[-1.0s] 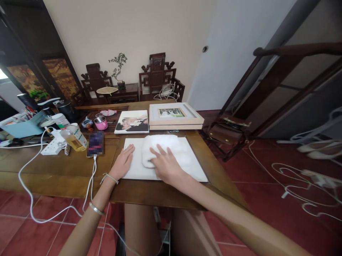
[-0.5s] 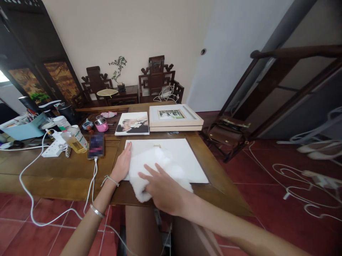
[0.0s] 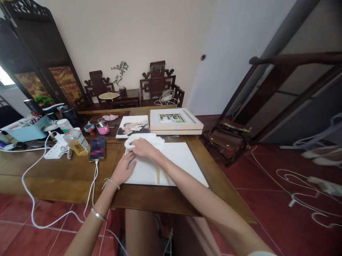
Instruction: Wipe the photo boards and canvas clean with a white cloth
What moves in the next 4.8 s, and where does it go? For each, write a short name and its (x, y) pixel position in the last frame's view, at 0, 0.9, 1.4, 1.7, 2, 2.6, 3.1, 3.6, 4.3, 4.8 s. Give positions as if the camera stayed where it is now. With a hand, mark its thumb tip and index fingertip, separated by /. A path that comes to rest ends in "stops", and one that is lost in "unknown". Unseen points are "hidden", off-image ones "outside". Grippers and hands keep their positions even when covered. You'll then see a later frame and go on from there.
white fluffy cloth: (170, 175) (194, 172) (179, 142) (193, 163) (199, 175) (195, 168) (184, 150) (190, 181) (176, 173) (167, 152)

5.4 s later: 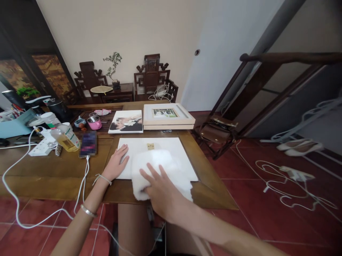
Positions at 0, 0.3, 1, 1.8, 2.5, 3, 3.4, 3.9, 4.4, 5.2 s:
white fluffy cloth: (159, 174) (153, 143) (155, 151) (155, 159) (161, 137) (187, 175) (173, 138) (189, 177) (172, 138) (173, 144)
right hand: (152, 195)/(144, 192) (147, 157)/(140, 153) (157, 168)/(146, 164) (156, 176)/(145, 172) (156, 144)/(148, 143) (199, 200)/(181, 200) (171, 151)/(163, 147) (198, 202)/(179, 200) (171, 149)/(162, 147) (172, 158)/(161, 154)

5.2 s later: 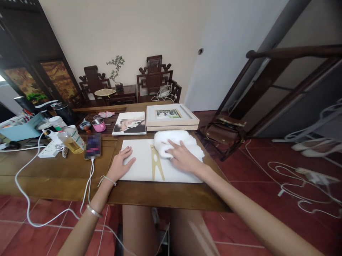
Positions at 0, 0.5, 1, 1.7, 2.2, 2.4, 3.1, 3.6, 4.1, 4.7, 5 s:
white fluffy cloth: (177, 145) (198, 184) (167, 151) (159, 144) (160, 164) (155, 147) (158, 150) (146, 140) (192, 167) (177, 139) (193, 166)
left hand: (135, 159)/(135, 151) (132, 157)/(135, 149) (132, 156)/(135, 149) (131, 157)/(135, 149) (131, 156)/(133, 149) (128, 153)/(131, 146) (132, 155)/(134, 149) stops
right hand: (176, 159)/(165, 155) (205, 207)/(183, 205) (163, 167)/(154, 162) (152, 158)/(146, 154) (161, 184)/(150, 181) (147, 161)/(141, 157) (159, 163)/(150, 160) (138, 144)/(135, 144) (205, 189)/(189, 188) (177, 150)/(168, 149) (203, 186)/(187, 185)

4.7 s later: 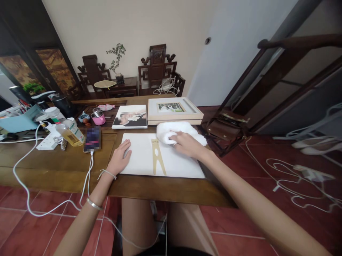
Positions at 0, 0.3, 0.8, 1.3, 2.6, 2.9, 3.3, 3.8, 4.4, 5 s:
white fluffy cloth: (179, 134) (195, 161) (186, 141) (201, 174) (164, 141) (162, 148) (160, 148) (158, 168) (146, 144) (157, 140)
left hand: (132, 151)/(133, 143) (132, 151)/(134, 143) (132, 151)/(134, 143) (132, 151)/(134, 143) (132, 151)/(134, 143) (133, 151)/(134, 143) (130, 150)/(133, 142) (130, 150)/(133, 142) (124, 144)/(127, 137) (132, 149)/(134, 144)
right hand: (179, 145)/(170, 144) (205, 181)/(188, 180) (188, 153)/(176, 152) (215, 197)/(193, 197) (162, 156)/(151, 152) (156, 166)/(149, 164) (158, 165)/(149, 162) (148, 185)/(144, 184) (137, 160)/(133, 156) (151, 153)/(143, 150)

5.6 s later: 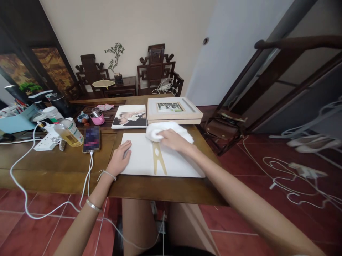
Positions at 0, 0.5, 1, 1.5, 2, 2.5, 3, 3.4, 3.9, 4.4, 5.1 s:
white fluffy cloth: (168, 132) (197, 166) (181, 134) (200, 173) (181, 135) (195, 161) (177, 156) (174, 153) (168, 161) (158, 137) (157, 144)
right hand: (163, 140)/(155, 138) (210, 193)/(191, 193) (178, 144)/(169, 142) (213, 198)/(194, 199) (180, 147)/(169, 145) (197, 179)/(182, 177) (173, 177)/(161, 173) (173, 171)/(160, 167) (161, 182)/(153, 179) (149, 150)/(143, 145) (152, 159)/(144, 155)

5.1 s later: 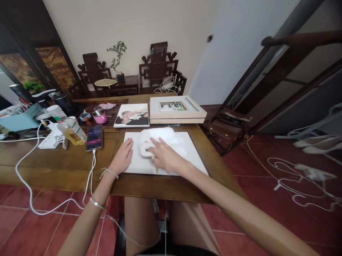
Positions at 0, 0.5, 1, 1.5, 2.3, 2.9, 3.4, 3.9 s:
white fluffy cloth: (160, 143) (152, 165) (152, 132) (170, 131) (184, 132) (207, 179) (177, 138) (181, 158)
left hand: (133, 149)/(136, 141) (128, 143)/(132, 136) (134, 147)/(137, 143) (134, 149)/(136, 143) stops
right hand: (154, 158)/(147, 154) (148, 188)/(141, 186) (143, 141)/(137, 139) (164, 138)/(156, 135) (183, 144)/(172, 141) (218, 202)/(200, 204) (171, 149)/(162, 146) (181, 179)/(166, 176)

